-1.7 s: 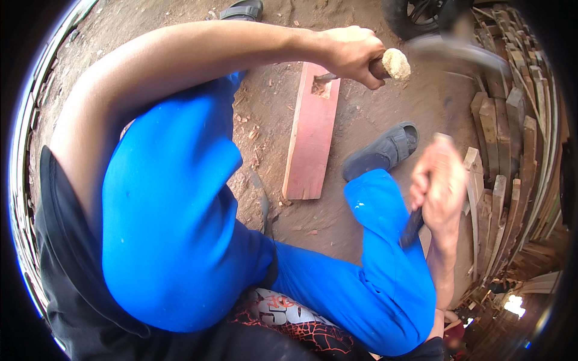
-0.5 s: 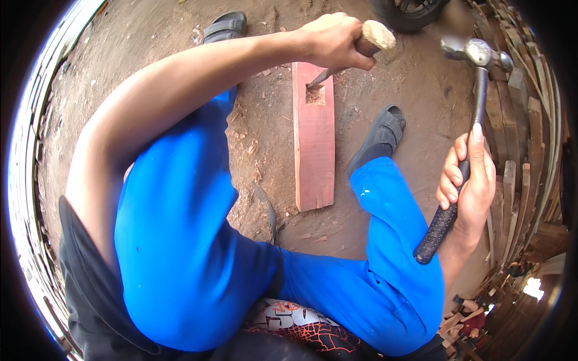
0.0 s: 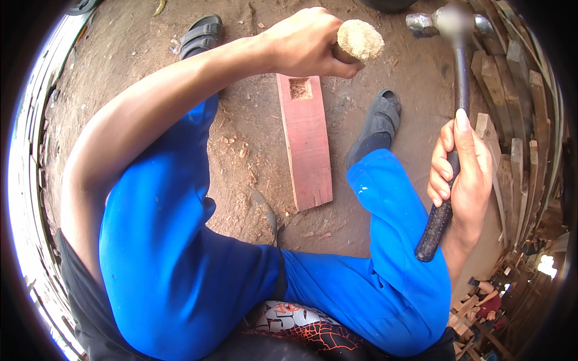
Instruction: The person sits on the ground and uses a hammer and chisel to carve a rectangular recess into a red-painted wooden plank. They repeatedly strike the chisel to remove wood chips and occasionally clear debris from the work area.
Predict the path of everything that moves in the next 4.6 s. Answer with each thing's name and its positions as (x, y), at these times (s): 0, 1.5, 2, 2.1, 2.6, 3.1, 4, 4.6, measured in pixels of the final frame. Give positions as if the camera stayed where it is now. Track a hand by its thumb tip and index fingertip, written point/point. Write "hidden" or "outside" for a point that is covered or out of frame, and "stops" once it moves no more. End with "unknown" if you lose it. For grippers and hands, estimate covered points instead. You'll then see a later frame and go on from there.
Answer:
ball-peen hammer with black grip: (462, 99) (450, 150) (447, 152) (444, 151) (436, 160) (445, 170) (441, 170) (445, 164)
chisel with frayed wooden handle: (341, 52) (327, 61) (327, 49) (327, 51) (308, 73) (307, 66) (306, 82) (284, 106)
left hand: (354, 69)/(345, 50) (347, 91)/(336, 56) (339, 64)/(337, 39) (340, 71)/(338, 44) (321, 88)/(330, 68) (318, 85)/(331, 66) (311, 94)/(336, 79) (304, 114)/(320, 102)
right hand: (467, 111)/(449, 145) (445, 176)/(430, 204) (440, 176)/(425, 196) (438, 175)/(424, 196) (427, 174)/(411, 189) (439, 177)/(420, 188) (436, 177)/(422, 187) (425, 195)/(421, 195)

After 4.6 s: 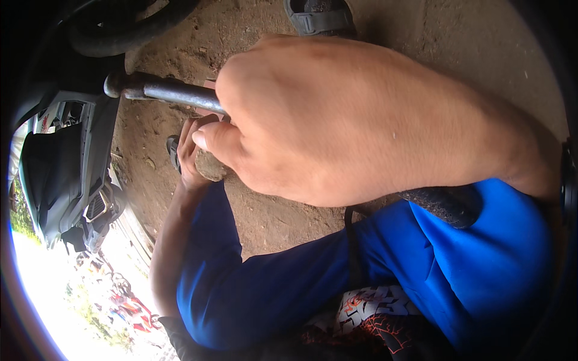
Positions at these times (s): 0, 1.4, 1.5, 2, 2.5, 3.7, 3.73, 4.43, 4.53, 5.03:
ball-peen hammer with black grip: (203, 97) (176, 138) (176, 145) (193, 119) hidden (236, 53) (237, 50) (266, 85) (249, 209) (312, 106)
chisel with frayed wooden handle: (210, 162) (207, 113) (211, 112) (215, 104) (219, 95) (222, 98) (220, 99) (223, 87) (221, 87) (197, 87)
left hand: (232, 141)/(223, 127) (226, 118)/(210, 101) (227, 115)/(209, 96) (232, 114)/(217, 103) (229, 99)/(217, 100) (232, 104)/(219, 100) (231, 104)/(218, 102) (231, 99)/(218, 91) (229, 99)/(216, 90) (209, 94)/(199, 94)
right hand: (222, 162)/(270, 130) (185, 172)/(244, 157) (177, 177)/(245, 163) (201, 156)/(284, 147) (226, 234)/(339, 138) (278, 124)/(377, 115) (284, 122)/(379, 114) (312, 155)/(347, 155) (351, 276)/(344, 179) (337, 127)/(352, 163)

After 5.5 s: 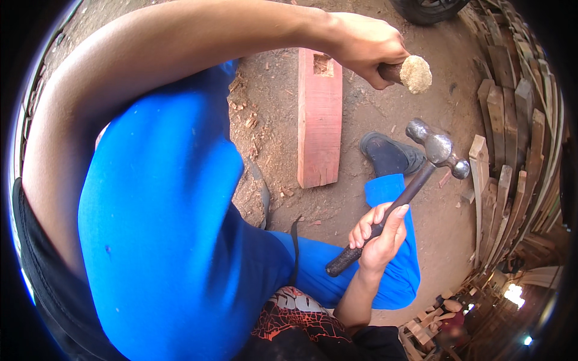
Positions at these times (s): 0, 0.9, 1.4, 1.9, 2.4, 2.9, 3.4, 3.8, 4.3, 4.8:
ball-peen hammer with black grip: (414, 188) (393, 195) (434, 225) (469, 216) (506, 198) (525, 160) (535, 118) (507, 121) (499, 134) (497, 132)
chisel with frayed wooden handle: (388, 70) (380, 88) (382, 87) (384, 83) (390, 59) (393, 54) (389, 38) (382, 25) (372, 16) (371, 31)
left hand: (384, 81)/(379, 64) (371, 92)/(376, 82) (365, 99)/(371, 89) (373, 90)/(376, 79) (384, 72)/(381, 60) (385, 62)/(379, 49) (384, 51)/(375, 39) (389, 41)/(379, 26) (380, 33)/(375, 17) (375, 49)/(374, 31)
right hand: (409, 208)/(378, 218) (385, 216)/(357, 227) (424, 248)/(386, 232) (465, 236)/(426, 228) (508, 217)/(469, 211) (528, 181)/(488, 189) (534, 131)/(504, 153) (515, 144)/(492, 180) (504, 150)/(482, 177) (505, 144)/(482, 173)

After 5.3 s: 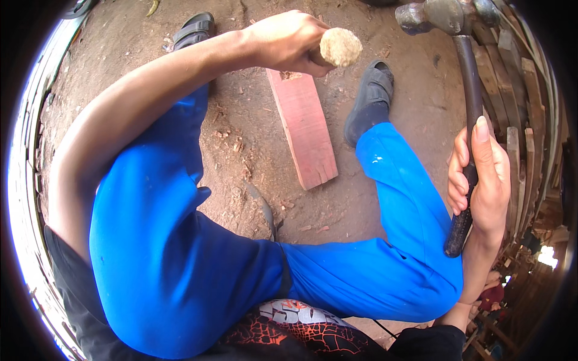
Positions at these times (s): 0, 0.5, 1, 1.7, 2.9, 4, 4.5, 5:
ball-peen hammer with black grip: (473, 99) (468, 138) (465, 206) (463, 135) (471, 151) (399, 99) (496, 94) (472, 95)
chisel with frayed wooden handle: (323, 54) (312, 61) (298, 53) (295, 52) hidden (296, 50) (288, 35) (294, 41)
left hand: (327, 68)/(326, 48) (314, 78)/(322, 54) (312, 68)/(317, 52) (308, 67)/(315, 56) unknown
right hand: (483, 115)/(465, 162) (476, 118)/(460, 155) (471, 108)/(463, 173) (466, 120)/(447, 162) (484, 138)/(450, 168) (404, 125)/(404, 161) (494, 119)/(468, 165) (475, 123)/(447, 164)

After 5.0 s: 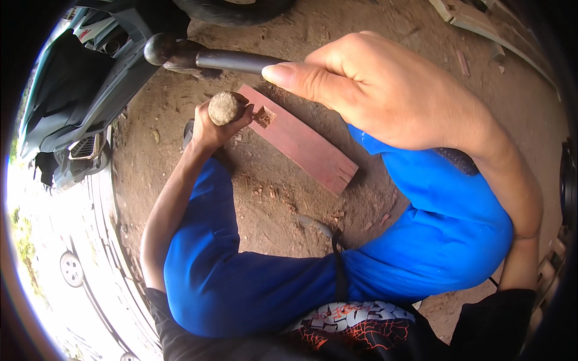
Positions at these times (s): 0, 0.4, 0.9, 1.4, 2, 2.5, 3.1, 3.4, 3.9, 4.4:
ball-peen hammer with black grip: (257, 64) (266, 86) (292, 90) (299, 100) (326, 109) (311, 88) (338, 147) (347, 188) (347, 189) (323, 180)
chisel with frayed wooden handle: (233, 110) (239, 114) (245, 117) (244, 120) (253, 106) (261, 100) (214, 91) (207, 101) (215, 103) (215, 100)
left hand: (252, 109)/(243, 103) (257, 116)/(249, 106) (261, 122)/(255, 107) (261, 122)/(252, 108) (264, 112)/(256, 93) (267, 108)/(261, 93) (223, 85)/(219, 88) (218, 98)/(213, 94) (229, 101)/(222, 95) (227, 94)/(221, 95)
right hand: (276, 79)/(343, 112) (286, 103)/(347, 126) (280, 106)/(355, 138) (320, 115)/(369, 138) (346, 150)/(357, 178) (332, 134)/(337, 176) (341, 152)/(352, 182) (346, 190)/(357, 210) (343, 194)/(354, 214) (317, 186)/(331, 201)

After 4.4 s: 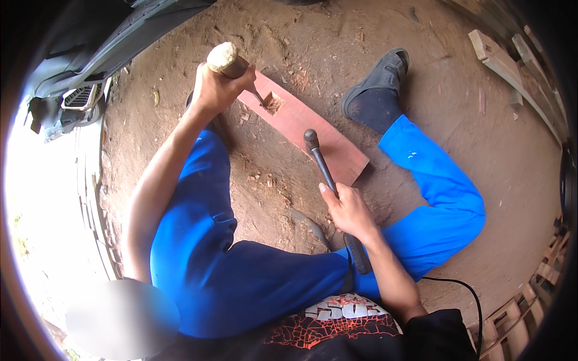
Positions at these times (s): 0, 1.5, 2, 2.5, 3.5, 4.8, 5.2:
ball-peen hammer with black grip: (329, 180) (337, 131) (330, 108) (357, 170) (303, 171) (323, 173) (329, 177)
chisel with frayed wooden handle: (238, 72) (232, 76) (239, 75) (242, 76) (239, 83) (258, 174) (282, 207)
red wooden plank with recess: (302, 125) (300, 121) (295, 120) (293, 145) (289, 151) (307, 164) (310, 171)
left hand: (252, 69)/(245, 68) (245, 75)/(239, 72) (253, 75)/(245, 75) (255, 77)/(249, 73) (249, 82)/(242, 76) (278, 175)/(277, 161) (296, 200)/(301, 194)
right hand: (323, 186)/(332, 203) (328, 130)/(337, 151) (319, 109)/(328, 127) (350, 170)/(357, 185) (299, 181)/(315, 198) (319, 174)/(325, 193) (320, 177)/(325, 194)

